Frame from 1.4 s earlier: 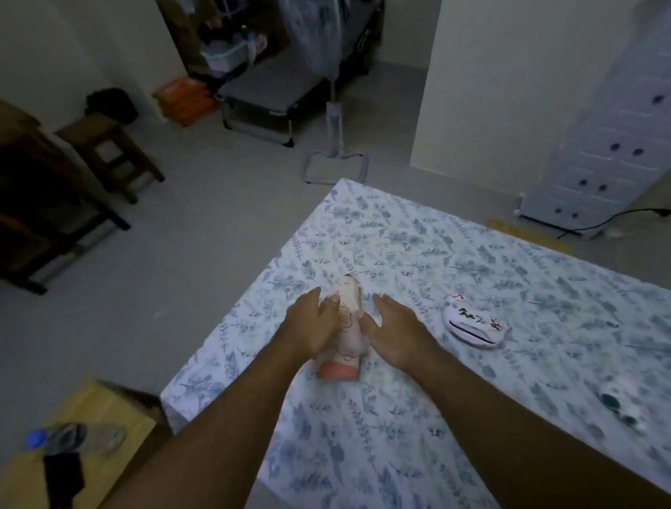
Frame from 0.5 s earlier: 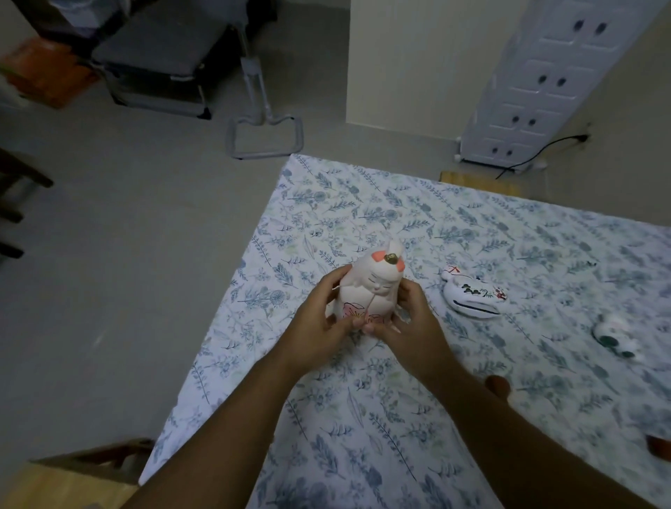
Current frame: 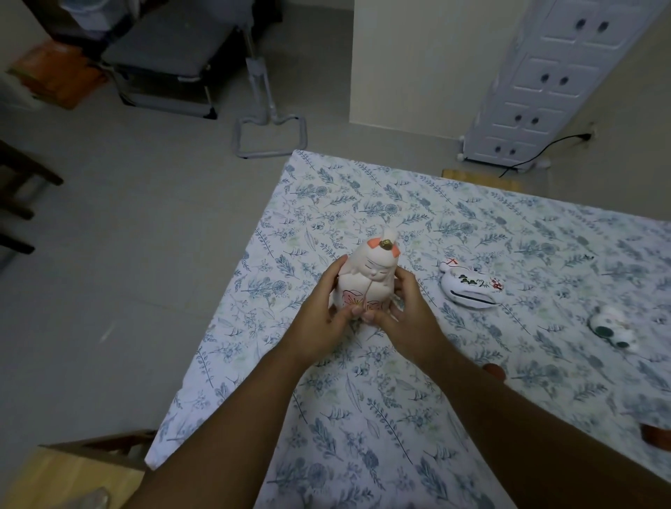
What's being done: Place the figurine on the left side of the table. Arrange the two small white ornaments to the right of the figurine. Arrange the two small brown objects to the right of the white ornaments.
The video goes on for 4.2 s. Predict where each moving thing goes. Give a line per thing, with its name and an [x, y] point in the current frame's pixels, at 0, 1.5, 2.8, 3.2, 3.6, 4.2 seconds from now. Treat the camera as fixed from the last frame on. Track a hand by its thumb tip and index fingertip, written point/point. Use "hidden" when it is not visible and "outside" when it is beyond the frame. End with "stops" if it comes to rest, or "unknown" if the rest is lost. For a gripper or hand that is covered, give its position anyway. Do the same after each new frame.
white rabbit ornament with purple bow: [471, 287] [482, 289] [473, 321] [477, 322] [451, 320] [451, 320]
tiny white ceramic ornament: [613, 329] [611, 323] [542, 339] stops
small brown wooden peg figure: [493, 373] [493, 373] [493, 373] [493, 373] [507, 383] [531, 400]
left hand: [358, 304]/[350, 259] [500, 287]/[484, 265] [468, 324]/[470, 306] [476, 331]/[478, 301] [523, 396]/[514, 359] [530, 410]/[531, 390]
right hand: [366, 317]/[380, 271] [619, 322]/[620, 317] [542, 350]/[536, 332] [542, 354]/[539, 329] [623, 406]/[625, 385] [660, 444]/[669, 432]

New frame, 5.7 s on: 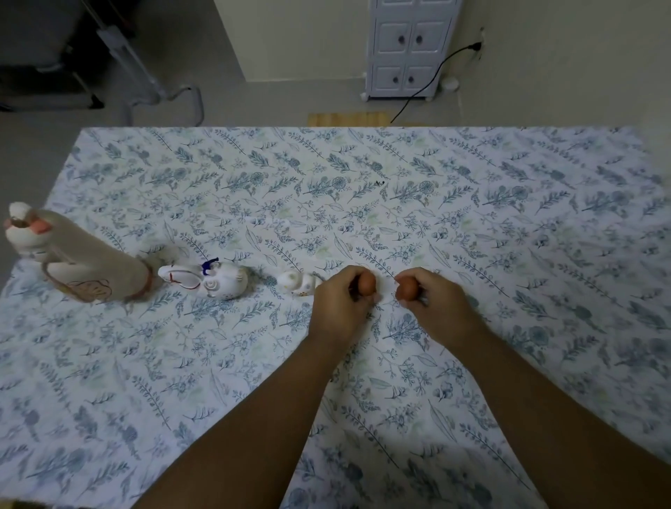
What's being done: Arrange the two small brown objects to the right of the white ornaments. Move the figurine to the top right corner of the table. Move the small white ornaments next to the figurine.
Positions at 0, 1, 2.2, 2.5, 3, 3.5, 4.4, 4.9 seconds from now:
tall cream ceramic doll figurine: [84, 262] [84, 262] [63, 166] [432, 155] outside outside [666, 173] [666, 173]
left hand: [374, 299]/[372, 284] [93, 327]/[66, 284] outside [382, 124]/[403, 91] outside outside [419, 205]/[411, 178] [217, 287]/[204, 229]
right hand: [403, 303]/[396, 278] [150, 315]/[170, 268] outside/[36, 148] [387, 229]/[478, 140] outside [652, 182]/outside [465, 226]/[487, 196] [276, 291]/[296, 260]

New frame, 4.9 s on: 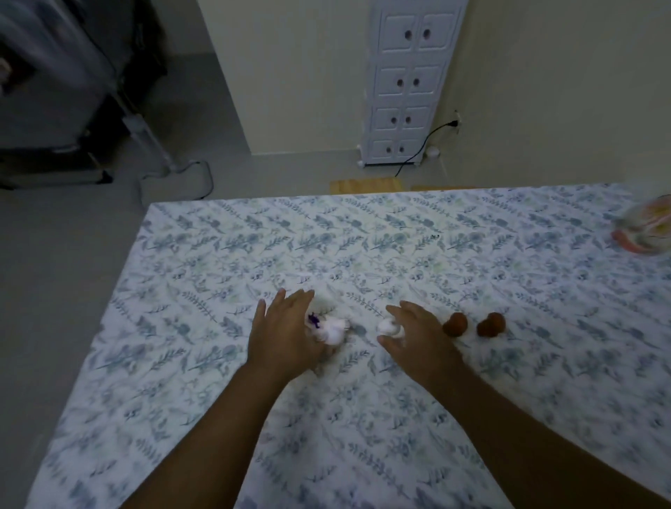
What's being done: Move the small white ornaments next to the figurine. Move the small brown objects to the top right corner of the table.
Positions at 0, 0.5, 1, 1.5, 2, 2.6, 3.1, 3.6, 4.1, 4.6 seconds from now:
white rabbit ornament with purple bow: [326, 329] [331, 307] [559, 258] outside outside stops
tiny white ceramic ornament: [390, 327] [391, 313] [629, 288] outside outside outside stops
small brown wooden peg figure: [455, 325] [455, 325] [455, 325] [455, 325] [455, 325] [455, 325] [455, 325] [457, 325] [557, 341] outside
small brown wooden peg figure: [491, 325] [491, 325] [491, 325] [491, 325] [491, 325] [491, 325] [491, 325] [491, 325] [625, 363] outside
left hand: [330, 338]/[309, 286] [332, 323]/[328, 298] [565, 276]/[552, 252] outside [669, 289]/[657, 266] [669, 293]/[658, 269] [628, 293]/[601, 264] [466, 339]/[462, 309] [561, 354]/[576, 343] outside
right hand: [379, 338]/[389, 308] [380, 320]/[390, 302] [603, 294]/[623, 275] outside outside outside [668, 321]/outside [492, 340]/[494, 301] [612, 369]/[633, 348] outside

